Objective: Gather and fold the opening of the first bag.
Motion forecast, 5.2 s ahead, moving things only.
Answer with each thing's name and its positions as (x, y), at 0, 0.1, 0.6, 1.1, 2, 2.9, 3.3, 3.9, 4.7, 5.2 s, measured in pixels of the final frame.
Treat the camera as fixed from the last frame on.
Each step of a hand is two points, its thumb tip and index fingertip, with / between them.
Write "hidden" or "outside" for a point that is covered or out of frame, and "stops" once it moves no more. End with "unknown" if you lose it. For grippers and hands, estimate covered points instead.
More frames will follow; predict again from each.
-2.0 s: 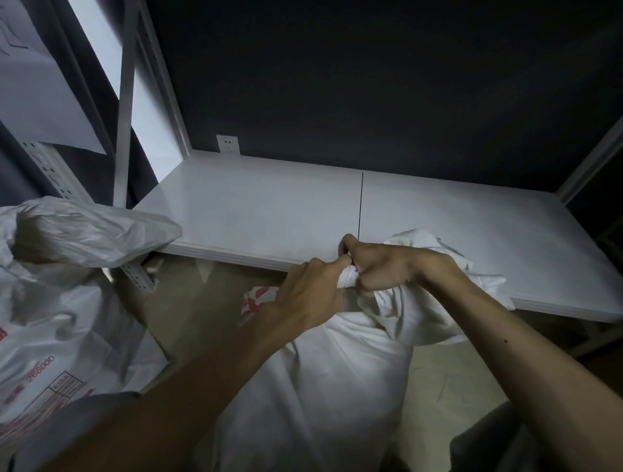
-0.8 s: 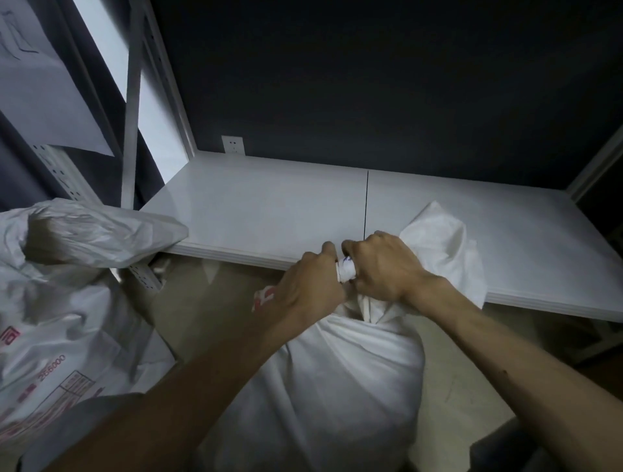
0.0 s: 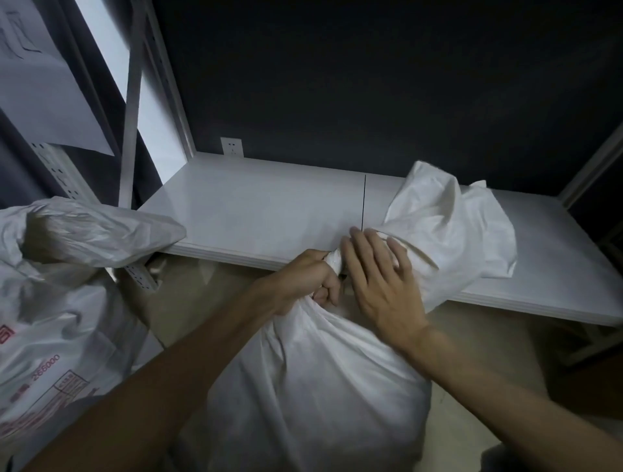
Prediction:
white woven sack: (326, 355) (327, 356) (333, 356) (336, 344) (306, 367) (312, 368) (318, 354) (324, 344) (316, 352) (326, 362)
left hand: (330, 300)/(332, 285) (331, 301)/(335, 286) (339, 309)/(350, 293) (348, 293)/(332, 292) (302, 321)/(321, 292) (340, 312)/(342, 306) (341, 289)/(341, 297) (340, 304)/(342, 299) (311, 306)/(307, 293) (309, 320)/(322, 297)
right hand: (361, 267)/(351, 238) (360, 267)/(355, 234) (353, 229)/(357, 238) (371, 238)/(377, 244) (348, 346)/(358, 341) (346, 339)/(349, 337) (367, 272)/(364, 243) (366, 269)/(369, 232) (356, 289)/(366, 289) (378, 337)/(382, 333)

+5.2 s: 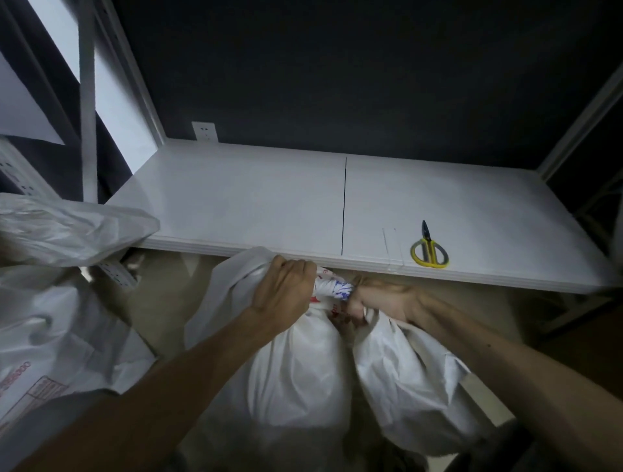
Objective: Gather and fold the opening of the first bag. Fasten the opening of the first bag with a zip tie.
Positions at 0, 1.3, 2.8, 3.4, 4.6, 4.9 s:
white woven sack: (307, 350) (331, 338) (331, 323) (325, 324) (291, 348) (294, 347)
white zip tie: (386, 244) (386, 244) (386, 244) (384, 231) (332, 237) (337, 250)
left hand: (289, 309)/(301, 284) (375, 279)/(383, 263) (375, 268)/(379, 261) (367, 269)/(371, 262) (337, 292)/(343, 281) (338, 288)/(348, 281)
right hand: (358, 322)/(362, 318) (389, 302)/(388, 292) (396, 255)/(398, 255) (383, 238)/(380, 242) (338, 249)/(337, 250) (335, 257)/(334, 256)

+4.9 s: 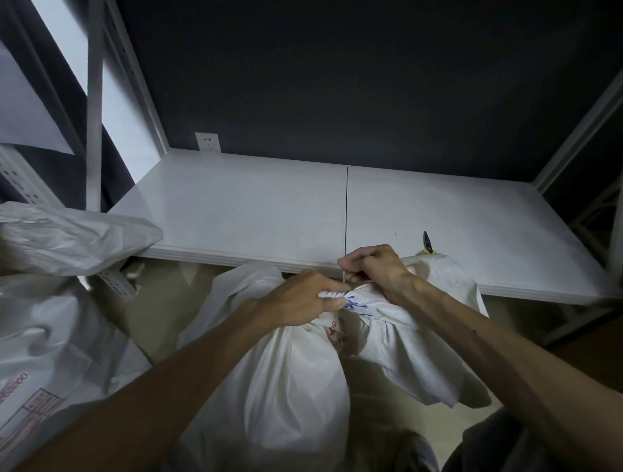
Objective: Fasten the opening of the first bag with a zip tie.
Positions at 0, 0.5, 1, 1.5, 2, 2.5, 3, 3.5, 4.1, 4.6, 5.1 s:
white woven sack: (302, 358) (302, 354) (304, 351) (304, 350) (305, 350) (302, 345) (303, 344) stops
white zip tie: (343, 261) (338, 260) (343, 277) (343, 271) (341, 274) (333, 281) (334, 267) (335, 261) stops
left hand: (345, 298)/(355, 291) (343, 288)/(333, 269) (346, 288)/(344, 274) (346, 288)/(344, 281) (343, 281)/(344, 286) (332, 274)/(332, 278) (330, 283)/(329, 280) (334, 279)/(337, 279) (339, 275)/(346, 265) (338, 261)/(336, 265) (332, 260)/(334, 262)
right hand: (341, 267)/(341, 267) (342, 276)/(338, 278) (339, 266)/(341, 286) (348, 318)/(349, 308) (360, 320)/(344, 296) (350, 294)/(338, 284) (346, 288)/(341, 294) (343, 276)/(336, 281) (343, 257)/(346, 264) (346, 253)/(344, 257) (340, 263)/(343, 272)

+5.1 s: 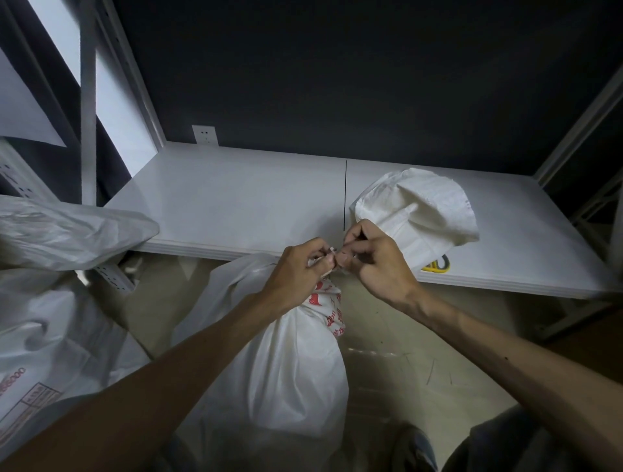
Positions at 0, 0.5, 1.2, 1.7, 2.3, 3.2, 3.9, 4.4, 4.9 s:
white zip tie: (334, 251) (334, 250) (333, 250) (339, 256) (341, 257) (342, 257) (347, 258) (344, 257) (342, 255)
left hand: (329, 255)/(331, 256) (328, 254)/(333, 256) (329, 255)/(334, 258) (334, 257)/(333, 267) (332, 258)/(334, 266) (336, 258)/(342, 259) (343, 256)/(326, 276) (343, 256)/(344, 255) (341, 253)/(338, 259)
right hand: (337, 257)/(340, 266) (337, 256)/(339, 267) (336, 255)/(336, 263) (340, 246)/(341, 256) (336, 247)/(340, 248) (345, 245)/(342, 253) (346, 252)/(341, 260) (342, 246)/(337, 252) (343, 246)/(335, 251)

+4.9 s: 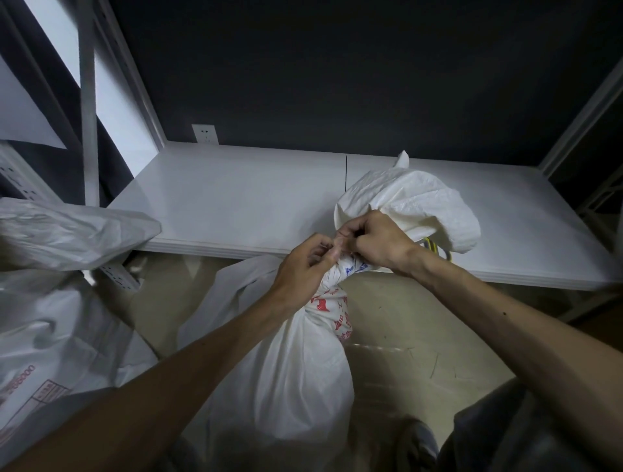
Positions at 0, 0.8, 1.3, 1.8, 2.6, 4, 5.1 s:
white woven sack: (305, 346) (303, 347) (307, 347) (307, 351) (306, 349) (305, 343) (316, 334)
white zip tie: (340, 250) (342, 253) (341, 255) (340, 253) (337, 251) (344, 257) (363, 268)
left hand: (339, 248)/(336, 254) (332, 259)/(336, 256) (335, 259)/(338, 256) (337, 262)/(337, 261) (338, 257)/(337, 263) (344, 241)/(340, 247) (333, 226)/(333, 240)
right hand: (341, 241)/(333, 246) (339, 239)/(346, 247) (334, 245)/(338, 248) (335, 237)/(338, 242) (331, 229)/(333, 235) (346, 264)/(340, 263) (373, 279)/(365, 282)

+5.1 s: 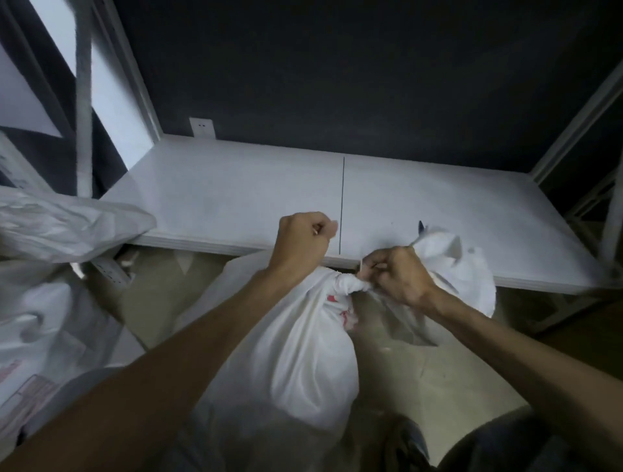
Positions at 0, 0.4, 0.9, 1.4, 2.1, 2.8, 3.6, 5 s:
white zip tie: (359, 267) (354, 265) (340, 249) (341, 250) (341, 254) (347, 255) (344, 252) (350, 267)
left hand: (332, 224)/(331, 238) (356, 247)/(349, 258) (337, 230)/(335, 245) (333, 234)/(342, 249) (336, 233)/(344, 249) (337, 232)/(343, 254) (330, 224)/(333, 242) (349, 276)/(350, 275)
right hand: (369, 278)/(361, 281) (357, 268)/(355, 275) (349, 253)/(341, 255) (348, 252)/(344, 254) (347, 253)/(347, 256) (336, 259)/(348, 264) (328, 261)/(334, 257) (355, 277)/(350, 270)

